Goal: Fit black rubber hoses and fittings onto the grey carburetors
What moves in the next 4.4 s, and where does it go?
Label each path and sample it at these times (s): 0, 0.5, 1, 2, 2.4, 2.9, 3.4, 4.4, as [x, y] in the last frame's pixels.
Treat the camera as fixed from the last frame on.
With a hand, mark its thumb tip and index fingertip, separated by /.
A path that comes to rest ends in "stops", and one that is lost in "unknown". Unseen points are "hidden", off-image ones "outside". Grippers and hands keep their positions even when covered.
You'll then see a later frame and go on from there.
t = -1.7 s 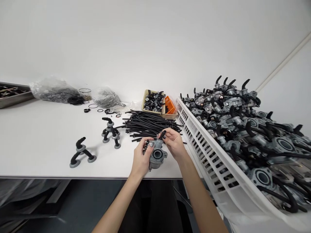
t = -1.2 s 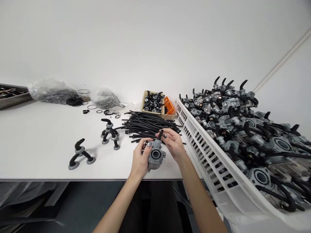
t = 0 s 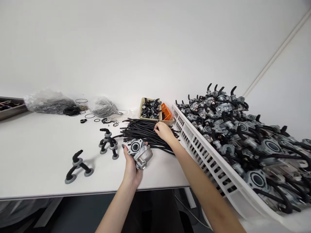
grey carburetor: [140, 153] [143, 152] [150, 154] [153, 158] stops
black rubber hose: [155, 129] [172, 114] [196, 163] [172, 135] [145, 113] [132, 119] stops
black rubber hose: hidden hidden hidden hidden hidden hidden [150, 123] [180, 119]
left hand: [125, 144]/[141, 141] [128, 143]/[144, 142] [146, 147]/[142, 144] [151, 149]/[145, 147] stops
right hand: [153, 128]/[154, 127] [168, 119]/[168, 116] [180, 160]/[186, 152] [171, 138]/[168, 139] [153, 118]/[151, 116] [127, 110]/[128, 108] [150, 123]/[150, 123] [181, 120]/[179, 118]

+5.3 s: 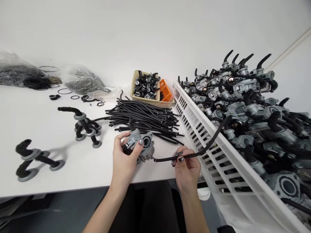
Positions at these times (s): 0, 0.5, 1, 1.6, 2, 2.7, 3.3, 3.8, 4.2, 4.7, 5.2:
grey carburetor: [142, 146] [143, 147] [143, 146] [143, 145] [144, 147] [149, 151] [150, 156] [150, 165] [151, 172] [156, 173] [161, 168]
black rubber hose: [200, 153] [203, 154] [204, 148] [206, 152] [202, 150] [185, 132] [160, 135] [158, 145] [148, 147] [146, 161] [147, 162]
left hand: [141, 138]/[131, 134] [143, 139]/[132, 134] [144, 139]/[133, 134] [149, 141]/[137, 132] [143, 140]/[135, 133] [150, 144]/[143, 136] [149, 146]/[143, 136] [135, 140]/[147, 139] [142, 146]/[151, 147] [153, 144]/[153, 150] [152, 147]/[155, 139]
right hand: [180, 154]/[180, 156] [170, 156]/[170, 159] [161, 157]/[158, 167] [158, 156]/[159, 166] [160, 156]/[164, 162] [163, 154]/[175, 144] [160, 165]/[164, 147] [157, 184]/[161, 142] [155, 196]/[159, 144] [161, 200]/[161, 141] [168, 190]/[169, 137]

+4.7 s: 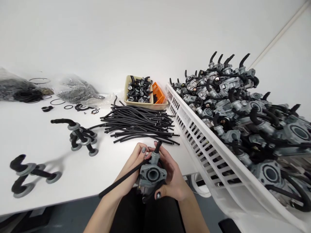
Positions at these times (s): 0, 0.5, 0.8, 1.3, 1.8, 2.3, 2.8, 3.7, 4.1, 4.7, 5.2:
grey carburetor: [152, 175] [156, 170] [156, 168] [154, 169] [154, 170] [156, 167] [158, 162] [147, 156] stops
black rubber hose: [142, 164] [143, 165] [143, 163] [141, 163] [141, 165] [141, 166] [147, 167] [158, 172] [156, 172] [153, 173] [153, 172]
left hand: [148, 147]/[149, 153] [146, 151]/[150, 142] [147, 151]/[152, 142] [149, 149]/[154, 146] [148, 153]/[154, 146] [150, 153]/[155, 144] [148, 155]/[153, 141] [155, 158]/[141, 139] [154, 161]/[141, 140] [153, 157]/[140, 140] [153, 157]/[141, 141]
right hand: [157, 200]/[155, 143] [163, 190]/[163, 139] [162, 189]/[165, 138] [160, 187]/[161, 139] [161, 190]/[159, 140] [163, 183]/[161, 139] [165, 178]/[163, 138] [171, 166]/[167, 162] [165, 173]/[158, 175] [154, 170]/[155, 174] [155, 169]/[156, 174]

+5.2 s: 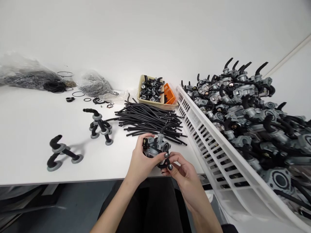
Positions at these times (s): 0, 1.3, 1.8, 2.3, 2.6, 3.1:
grey carburetor: [158, 150] [157, 148] [157, 148] [157, 149] [158, 150] [156, 156]
left hand: [164, 151]/[153, 136] [160, 147]/[152, 135] [160, 146]/[152, 135] [158, 144]/[152, 136] [158, 144]/[152, 136] [154, 143]/[155, 138]
right hand: [167, 162]/[167, 166] [171, 160]/[163, 162] [171, 160]/[164, 161] [158, 154]/[162, 137] [159, 155]/[161, 139] [172, 132]/[167, 127]

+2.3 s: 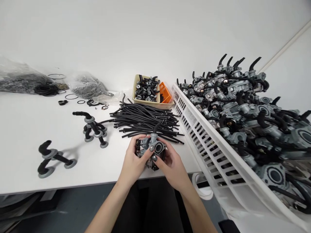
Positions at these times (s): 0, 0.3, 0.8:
grey carburetor: [153, 150] [154, 151] [151, 157]
right hand: [153, 155]/[157, 138] [154, 156]/[156, 139] [166, 132]/[162, 127]

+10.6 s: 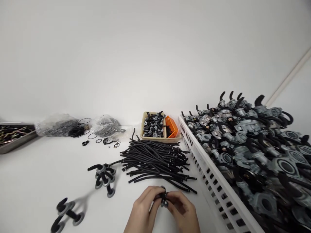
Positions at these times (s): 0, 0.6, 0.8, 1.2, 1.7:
short black rubber sleeve: [160, 195] [135, 214] [130, 217] [48, 207] [55, 198]
left hand: [160, 197]/[167, 193] [130, 221]/[138, 208] [126, 225]/[135, 206] [38, 219]/[35, 210] [42, 215]/[40, 208]

